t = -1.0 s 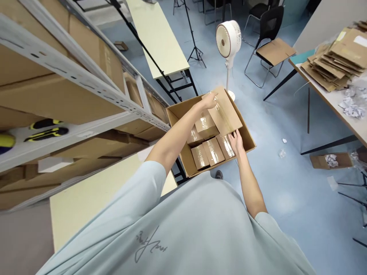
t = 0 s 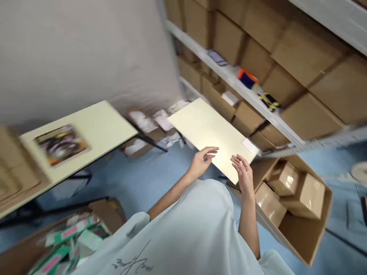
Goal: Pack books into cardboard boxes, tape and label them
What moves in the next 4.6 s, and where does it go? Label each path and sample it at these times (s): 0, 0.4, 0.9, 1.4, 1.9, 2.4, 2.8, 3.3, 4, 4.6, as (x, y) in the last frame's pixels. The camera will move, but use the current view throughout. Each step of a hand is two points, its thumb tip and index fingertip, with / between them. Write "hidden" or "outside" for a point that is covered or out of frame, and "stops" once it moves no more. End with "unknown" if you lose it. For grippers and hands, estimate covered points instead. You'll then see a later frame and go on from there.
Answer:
paperback book with dragon cover: (61, 144) (61, 144) (61, 144) (54, 149) (53, 142) (81, 115) (151, 123) (188, 119) (192, 106) (203, 109)
left hand: (213, 157)/(219, 149) (108, 155)/(108, 147) (38, 137)/(39, 133) (40, 163)/(39, 161) (28, 145)/(30, 150) (21, 111)/(42, 120) (119, 113)/(135, 122) (169, 108)/(174, 114) (182, 84)/(186, 87) (190, 88)/(197, 87)
right hand: (239, 160)/(236, 155) (130, 136)/(135, 135) (37, 121)/(51, 126) (61, 143)/(64, 144) (42, 141)/(54, 144) (67, 112)/(89, 119) (141, 123)/(153, 126) (185, 120)/(191, 122) (195, 101)/(202, 102) (209, 106)/(216, 103)

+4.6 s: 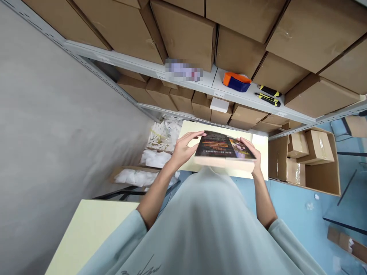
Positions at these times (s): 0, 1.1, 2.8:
paperback book with dragon cover: (224, 150) (222, 138) (194, 136)
left hand: (203, 142)/(205, 133) (206, 137)/(203, 138) (186, 144)/(187, 137)
right hand: (237, 150)/(238, 139) (240, 142)/(234, 150) (201, 142)/(205, 142)

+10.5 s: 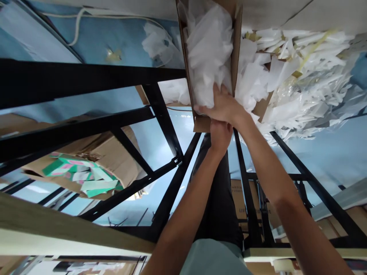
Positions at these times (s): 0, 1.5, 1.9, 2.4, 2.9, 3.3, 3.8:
translucent white wrapping sheet: (211, 80) (242, 124) (248, 150) outside outside (271, 253) (268, 250)
long open carton of wrapping paper: (210, 63) (199, 69) stops
left hand: (235, 120)/(235, 117) (218, 136)/(222, 126) (230, 158)/(231, 148) unknown
right hand: (199, 104)/(208, 87) (252, 122)/(245, 118) (272, 149)/(271, 136) unknown

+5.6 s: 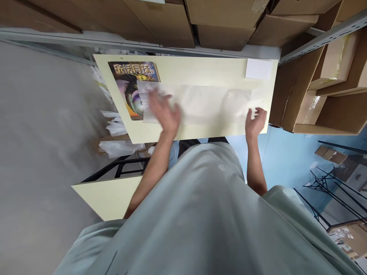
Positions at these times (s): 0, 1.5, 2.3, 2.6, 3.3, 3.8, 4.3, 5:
paperback book with dragon cover: (136, 90) (140, 91) (87, 64) (171, 107) (177, 105) (173, 106) (172, 108) (164, 110)
translucent white wrapping sheet: (204, 105) (188, 103) (140, 104) (140, 104) (140, 104) (149, 118) (145, 119) (201, 117)
right hand: (249, 108)/(251, 108) (160, 112)/(158, 105) (144, 100)/(153, 86) (178, 108)/(187, 108) (189, 109)/(194, 103) (178, 121)/(181, 110) (177, 118)/(181, 110) (170, 123)/(180, 117)

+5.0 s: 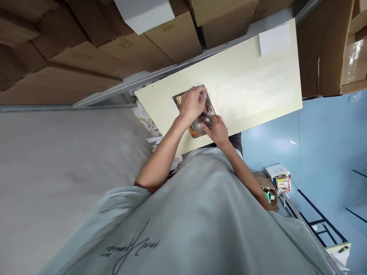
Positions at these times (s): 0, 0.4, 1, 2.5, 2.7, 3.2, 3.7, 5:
paperback book with dragon cover: (195, 112) (196, 111) (197, 110) (232, 96) (231, 96) (230, 96) (229, 98) (249, 80)
translucent white wrapping sheet: (244, 92) (222, 89) (205, 104) (273, 87) (273, 86) (272, 83) (280, 80) (300, 45)
left hand: (205, 94)/(207, 93) (181, 124)/(177, 122) (185, 125)/(184, 126) (247, 99)/(242, 91) (252, 98)/(248, 88) (248, 100)/(248, 91) (251, 91)/(245, 88) (276, 79)/(273, 79)
right hand: (202, 124)/(208, 116) (213, 119)/(215, 110) (215, 114)/(217, 110) (248, 108)/(252, 101) (236, 110)/(244, 102) (236, 112)/(247, 102) (235, 110)/(245, 105) (271, 101)/(268, 101)

